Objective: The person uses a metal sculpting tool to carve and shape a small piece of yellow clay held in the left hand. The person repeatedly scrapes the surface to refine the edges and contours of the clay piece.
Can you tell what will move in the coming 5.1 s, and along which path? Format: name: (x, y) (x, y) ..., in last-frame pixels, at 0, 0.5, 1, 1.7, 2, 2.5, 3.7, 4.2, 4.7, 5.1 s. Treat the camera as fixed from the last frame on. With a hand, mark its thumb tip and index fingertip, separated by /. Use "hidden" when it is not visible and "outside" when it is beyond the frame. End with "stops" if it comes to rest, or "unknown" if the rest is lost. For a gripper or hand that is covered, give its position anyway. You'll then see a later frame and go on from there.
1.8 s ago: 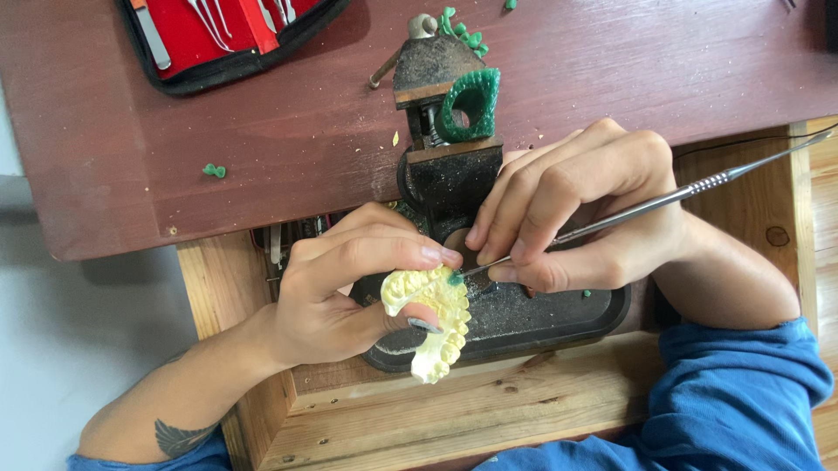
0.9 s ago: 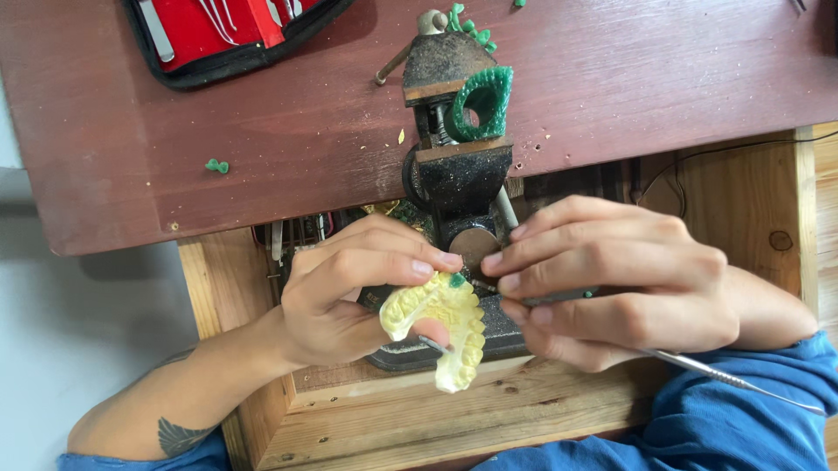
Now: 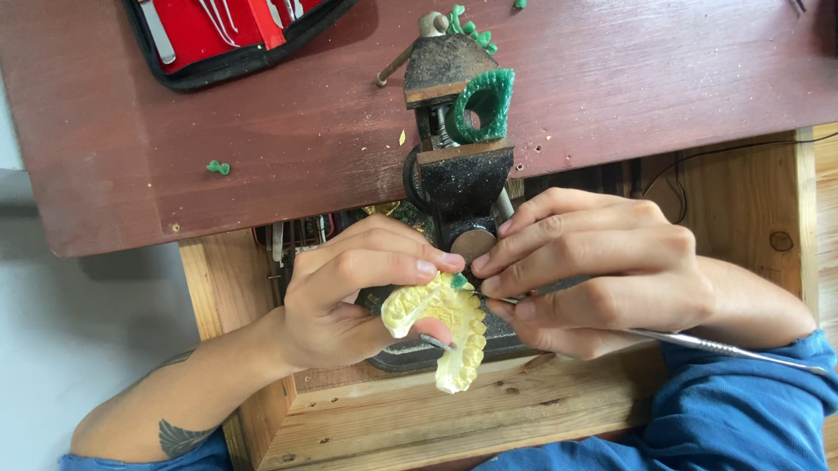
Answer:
yellow dental arch model with green wax spot: (454, 313) (453, 312) (447, 308) (453, 298) (453, 298) (453, 297) (452, 298) (452, 297) (443, 299) (444, 300)
metal sculpting tool: (653, 335) (657, 335) (667, 258) (667, 266) (671, 273) (671, 275) (674, 286) (674, 283) (663, 253) (662, 251)
left hand: (449, 338)/(426, 275) (450, 336)/(427, 275) (429, 298)/(451, 238) (446, 275)/(459, 209) (447, 272)/(458, 209) (447, 271)/(457, 209) (446, 272)/(458, 209) (445, 270)/(459, 210) (430, 273)/(446, 220) (430, 273)/(446, 220)
right hand: (506, 316)/(532, 312) (518, 322)/(532, 314) (536, 299)/(539, 292) (530, 298)/(537, 293) (526, 302)/(541, 300) (525, 303)/(546, 301) (531, 307)/(543, 303) (537, 307)/(543, 303) (508, 295)/(537, 289) (502, 295)/(537, 289)

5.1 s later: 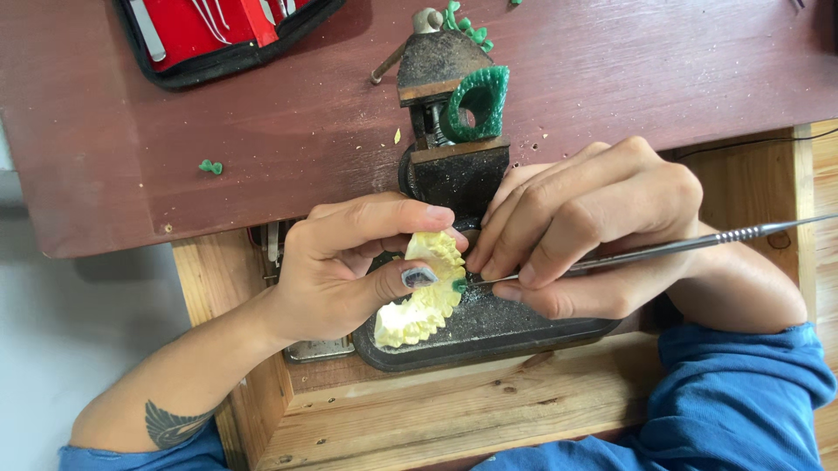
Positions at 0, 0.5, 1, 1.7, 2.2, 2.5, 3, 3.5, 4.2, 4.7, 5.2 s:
yellow dental arch model with green wax spot: (437, 300) (437, 299) (437, 299) (437, 300) (440, 301) (440, 302) (440, 307) (440, 318) (442, 317) (439, 316) (447, 308)
metal sculpting tool: (656, 250) (654, 250) (659, 259) (659, 263) (661, 259) (661, 263) (661, 259) (659, 259) (659, 247) (658, 239) (635, 353)
left hand: (424, 273)/(439, 219) (424, 273)/(439, 218) (425, 273)/(441, 220) (424, 273)/(439, 218) (426, 275)/(440, 218) (425, 276)/(439, 219) (425, 284)/(438, 229) (419, 297)/(442, 255) (426, 294)/(442, 255) (424, 292)/(442, 249) (442, 303)/(433, 237)
right hand: (495, 295)/(531, 289) (491, 297)/(527, 289) (498, 300)/(528, 292) (514, 302)/(537, 298) (495, 298)/(530, 293) (498, 301)/(529, 295) (500, 297)/(541, 291) (497, 298)/(539, 294) (498, 295)/(534, 289) (506, 291)/(538, 284) (519, 335)/(531, 321)

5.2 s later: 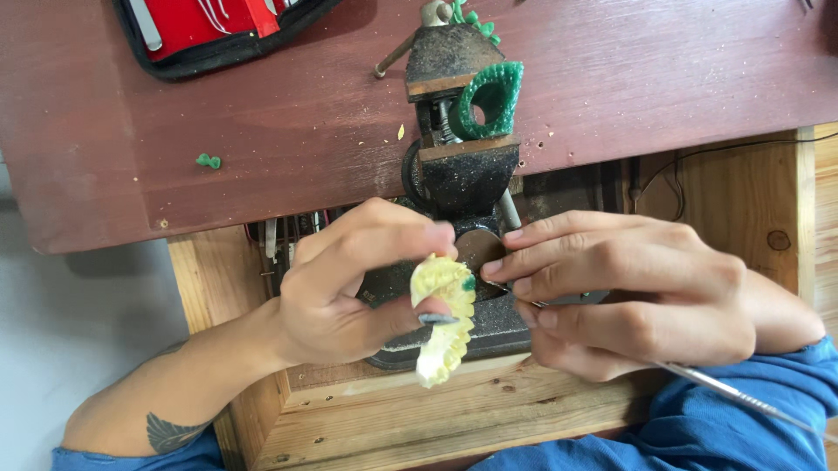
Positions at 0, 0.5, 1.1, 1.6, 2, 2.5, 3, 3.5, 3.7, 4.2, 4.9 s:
yellow dental arch model with green wax spot: (452, 310) (468, 324) (470, 325) (471, 326) (470, 327) (469, 327) (470, 327) (466, 325) stops
metal sculpting tool: (646, 358) (627, 386) (625, 383) (632, 378) (633, 380) (635, 383) (639, 387) (649, 381) (668, 344) (672, 252) (670, 240)
left hand: (447, 305)/(439, 238) (467, 347)/(433, 294) (469, 342)/(453, 292) (468, 340)/(453, 293) (469, 343)/(454, 295) (467, 343)/(452, 296) (467, 342)/(451, 295) (463, 339)/(454, 291) (461, 338)/(453, 284) (456, 334)/(453, 282) (452, 333)/(453, 285)
right hand: (526, 339)/(539, 325) (516, 358)/(523, 340) (510, 346)/(529, 339) (507, 343)/(536, 338) (505, 339)/(534, 339) (505, 337)/(539, 340) (510, 338)/(540, 342) (520, 342)/(551, 346) (538, 330)/(552, 325) (522, 308)/(551, 293) (518, 304)/(547, 289)

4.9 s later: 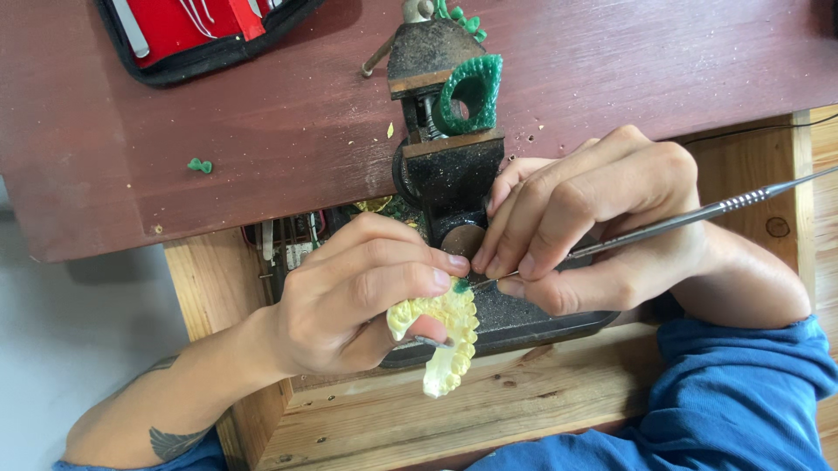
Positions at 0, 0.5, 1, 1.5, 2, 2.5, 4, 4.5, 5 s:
metal sculpting tool: (653, 229) (656, 226) (658, 229) (658, 226) (659, 240) (659, 238) (650, 355) stops
right hand: (505, 297)/(534, 281) (502, 292)/(533, 278) (503, 292)/(529, 278) (521, 294)/(536, 276) (507, 297)/(533, 286) (511, 294)/(532, 281) (516, 336)/(540, 330) (523, 341)/(538, 331) (512, 320)/(551, 319)

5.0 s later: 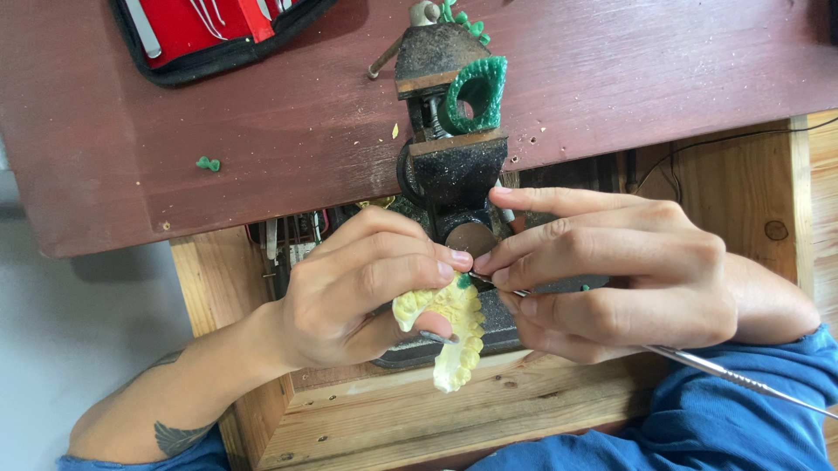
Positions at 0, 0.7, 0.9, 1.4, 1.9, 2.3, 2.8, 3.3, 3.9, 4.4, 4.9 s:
metal sculpting tool: (648, 347) (651, 363) (648, 362) (650, 360) (649, 358) (647, 356) (650, 359) (661, 268) (659, 263) (660, 263) (658, 277)
left hand: (451, 326)/(445, 271) (461, 327)/(451, 279) (459, 328)/(449, 279) (460, 329)/(448, 277) (458, 329)/(447, 280) (458, 328)/(446, 278) (458, 330)/(447, 280) (447, 324)/(443, 275) (444, 315)/(448, 267) (440, 315)/(447, 266) (439, 310)/(446, 264)
right hand: (513, 314)/(552, 314) (514, 326)/(550, 329) (514, 336)/(547, 327) (515, 329)/(542, 329) (508, 325)/(556, 331) (514, 322)/(547, 322) (513, 326)/(544, 328) (520, 311)/(534, 295) (519, 308)/(529, 298) (524, 307)/(528, 299) (544, 312)/(537, 308)

